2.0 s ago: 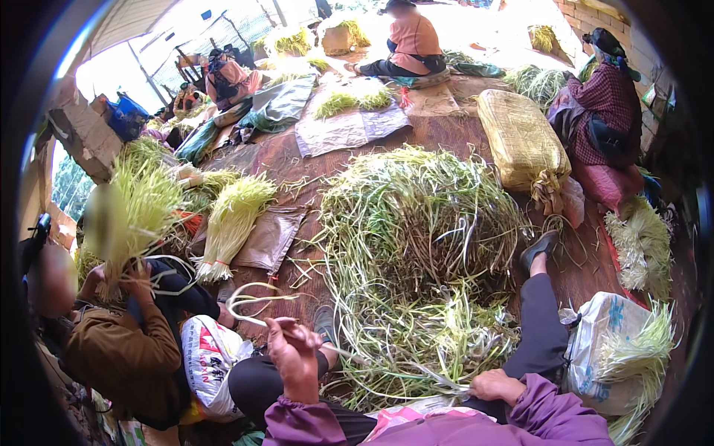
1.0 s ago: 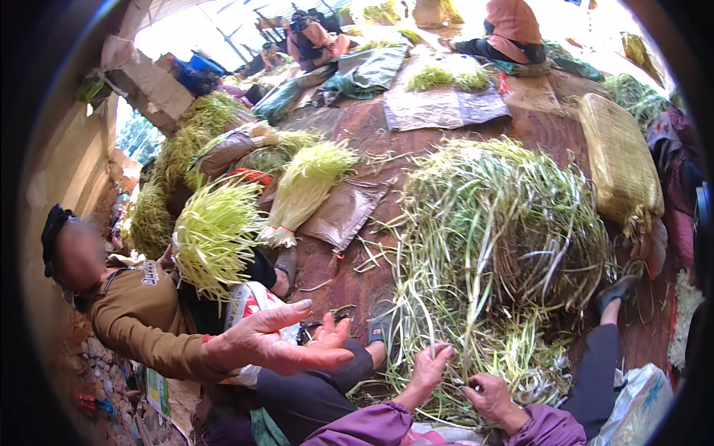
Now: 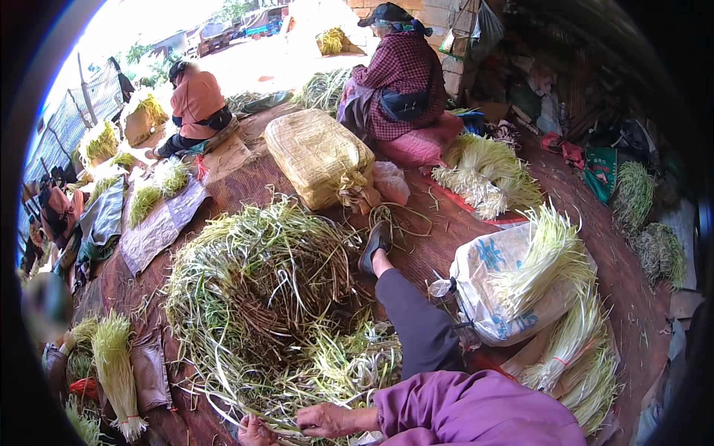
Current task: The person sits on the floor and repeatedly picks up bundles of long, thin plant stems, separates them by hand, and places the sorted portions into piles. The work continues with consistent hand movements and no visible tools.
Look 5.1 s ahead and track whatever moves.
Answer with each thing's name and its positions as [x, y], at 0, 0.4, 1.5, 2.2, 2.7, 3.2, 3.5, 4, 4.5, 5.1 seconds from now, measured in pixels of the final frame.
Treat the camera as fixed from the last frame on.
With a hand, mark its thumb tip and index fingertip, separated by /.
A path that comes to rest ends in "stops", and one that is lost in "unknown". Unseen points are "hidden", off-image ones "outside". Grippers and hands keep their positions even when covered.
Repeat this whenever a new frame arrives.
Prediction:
bunch of peeled pale stems: [232, 417] [255, 402] [216, 422] [256, 413] [261, 417] [209, 436] [236, 428] [253, 414] [255, 414] [246, 413]
left hand: [250, 412]/[253, 414] [277, 407]/[286, 406] [229, 414]/[232, 415] [267, 417]/[277, 416] [273, 422]/[281, 421] [217, 432]/[231, 430] [244, 424]/[257, 425] [269, 410]/[275, 411] [278, 412]/[278, 410] [266, 409]/[269, 411]
right hand: [306, 432]/[304, 427] [291, 390]/[284, 395] [301, 392]/[294, 376] [304, 424]/[307, 434] [312, 433]/[317, 439] [291, 353]/[298, 354] [272, 342]/[279, 335] [340, 444]/[346, 437] [280, 394]/[282, 402] [277, 411]/[282, 405]

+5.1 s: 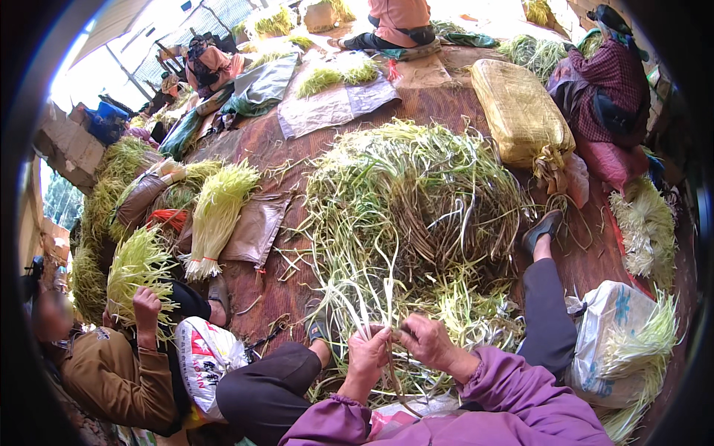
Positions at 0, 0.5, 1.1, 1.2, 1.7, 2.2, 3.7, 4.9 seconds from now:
bunch of peeled pale stems: [364, 319] [379, 324] [352, 305] [341, 307] [337, 304] [350, 310] [360, 301] [313, 322]
left hand: [387, 326]/[388, 329] [394, 338]/[399, 336] [372, 318]/[374, 319] [361, 316]/[364, 318] [357, 314]/[360, 316] [372, 321]/[375, 324] [372, 317]/[375, 321] [349, 350]/[359, 361]
right hand: [398, 333]/[406, 330] [411, 325]/[399, 327] [388, 331]/[385, 328] [409, 336]/[411, 336] [414, 325]/[418, 318] [474, 286]/[477, 286] [553, 245]/[548, 237] [432, 264]/[439, 256]

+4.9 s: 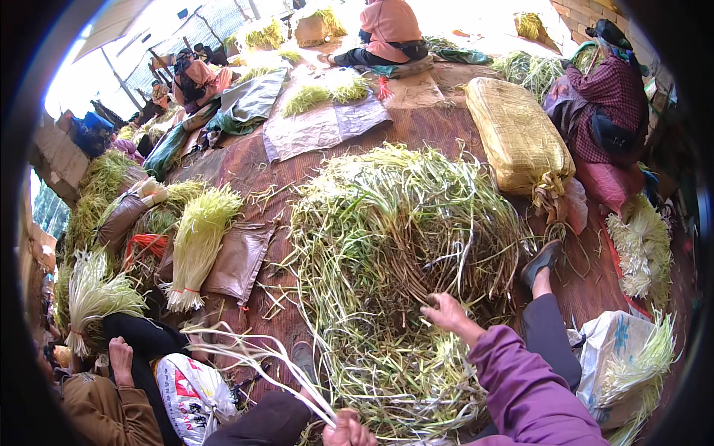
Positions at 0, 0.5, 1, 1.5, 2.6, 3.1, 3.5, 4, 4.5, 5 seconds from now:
bunch of peeled pale stems: [299, 385] [333, 395] [325, 383] [338, 378] [361, 384] [358, 388] [371, 383] [367, 379] [316, 384] [307, 380]
clump of unpeeled green stems: [402, 248] [400, 249] [397, 330] [393, 336] stops
left hand: [339, 413]/[351, 423] [358, 417]/[373, 420] [351, 396]/[360, 394] [365, 386]/[369, 385] [391, 392]/[391, 390] [383, 400]/[385, 395] [393, 404]/[395, 407] [395, 392]/[397, 389] [341, 382]/[347, 386] [325, 379]/[337, 374]
right hand: [424, 309]/[432, 298] [412, 288]/[424, 276] [423, 358]/[432, 346] [405, 364]/[408, 362] [406, 417]/[403, 411] [410, 389]/[408, 389] [432, 357]/[429, 356] [395, 404]/[402, 396] [484, 369]/[498, 364] [398, 406]/[407, 412]

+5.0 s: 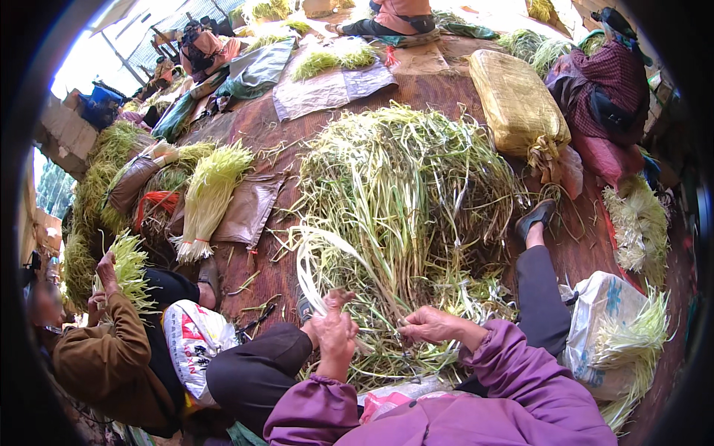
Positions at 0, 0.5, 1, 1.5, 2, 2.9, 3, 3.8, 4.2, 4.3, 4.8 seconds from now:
bunch of peeled pale stems: [315, 295] [334, 296] [320, 300] [334, 295] [364, 299] [362, 291] [365, 291] [381, 288] [370, 288] [372, 293] [361, 292]
left hand: [331, 293]/[342, 292] [353, 295]/[364, 298] [339, 299]/[351, 300] [357, 304]/[364, 304] [389, 309]/[389, 308] [384, 305]/[380, 301] [385, 305]/[381, 302] [401, 299]/[402, 300] [394, 301]/[397, 303] [394, 305]/[399, 308] [380, 302]/[385, 303]
right hand: [398, 330]/[406, 340] [427, 332]/[427, 347] [430, 328]/[429, 306] [424, 274]/[431, 271] [397, 291]/[396, 292] [430, 240]/[440, 238] [416, 259]/[423, 263] [409, 310]/[413, 303] [428, 387]/[429, 378] [429, 362]/[428, 357] [407, 299]/[399, 297]

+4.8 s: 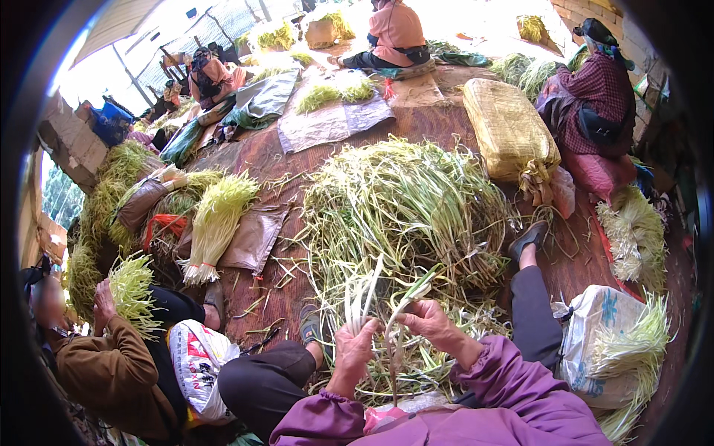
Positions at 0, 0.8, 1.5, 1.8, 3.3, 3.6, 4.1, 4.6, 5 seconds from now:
bunch of peeled pale stems: [358, 312] [374, 328] [364, 323] [364, 322] [356, 321] [328, 314] [379, 341] [276, 340] [308, 322]
left hand: [376, 321]/[380, 322] [386, 347]/[386, 346] [380, 339]/[380, 337] [380, 337]/[380, 335] [371, 322]/[381, 326] [345, 315]/[356, 319] [403, 367]/[404, 359] [300, 347]/[308, 340] [325, 323]/[334, 322]
right hand: [400, 317]/[393, 316] [477, 275]/[476, 278] [404, 311]/[398, 322] [434, 266]/[419, 273] [404, 345]/[397, 360] [455, 373]/[457, 370] [393, 361]/[400, 354] [453, 323]/[459, 320] [379, 308]/[389, 308]

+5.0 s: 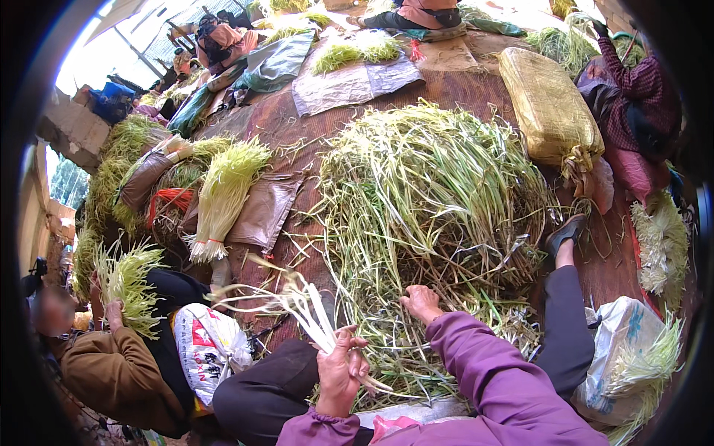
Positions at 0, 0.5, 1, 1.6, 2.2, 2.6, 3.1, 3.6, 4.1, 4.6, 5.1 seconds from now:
bunch of peeled pale stems: [320, 329] [364, 329] [363, 322] [366, 325] [364, 316] [331, 310] [328, 310] [314, 315] [334, 321] [384, 333] [347, 355]
left hand: [340, 332]/[351, 328] [391, 339]/[389, 337] [388, 338]/[388, 338] [382, 341]/[393, 343] [377, 333]/[387, 337] [359, 321]/[357, 316] [357, 322]/[357, 317] [338, 323]/[336, 317] [359, 324]/[363, 324] [402, 343]/[409, 343] [379, 377]/[387, 381]
right hand: [399, 299]/[410, 298] [398, 364]/[408, 358] [400, 335]/[398, 334] [419, 323]/[407, 323] [398, 323]/[396, 321] [403, 331]/[403, 327] [417, 316]/[417, 327] [464, 342]/[469, 333] [413, 363]/[414, 372] [412, 358]/[409, 371] [453, 362]/[453, 353]

